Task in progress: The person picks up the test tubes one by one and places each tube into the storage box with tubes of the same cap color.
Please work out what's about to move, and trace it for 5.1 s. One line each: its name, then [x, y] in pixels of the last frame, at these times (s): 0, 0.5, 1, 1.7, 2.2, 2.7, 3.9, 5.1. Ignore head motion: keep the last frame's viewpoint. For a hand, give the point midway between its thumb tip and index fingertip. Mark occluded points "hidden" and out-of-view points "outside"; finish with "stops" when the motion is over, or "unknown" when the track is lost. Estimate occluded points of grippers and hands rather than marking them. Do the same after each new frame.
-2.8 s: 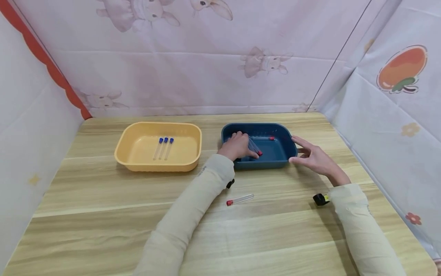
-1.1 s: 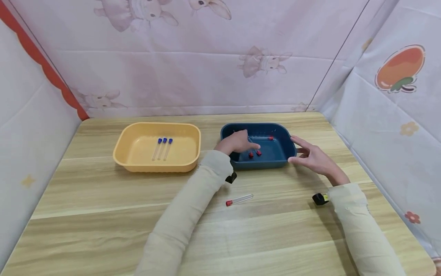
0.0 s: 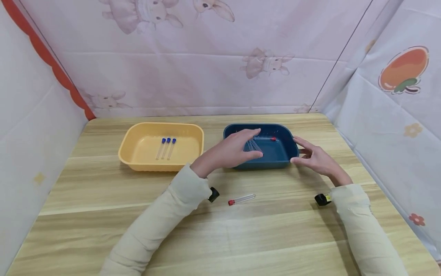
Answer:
left hand: [258, 142] [250, 162] [245, 176] [245, 195] [242, 197] stops

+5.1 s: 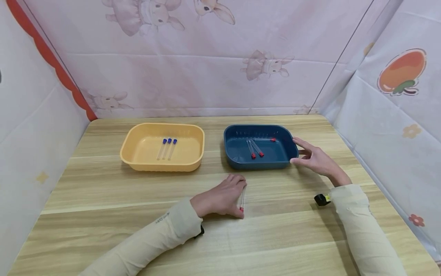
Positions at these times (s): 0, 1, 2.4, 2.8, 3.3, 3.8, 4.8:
red-capped test tube: [243, 199] [257, 167] [248, 139] [248, 142] [247, 145] [247, 148] hidden
left hand: [243, 199] [258, 169] [248, 140] [248, 142] [248, 146] stops

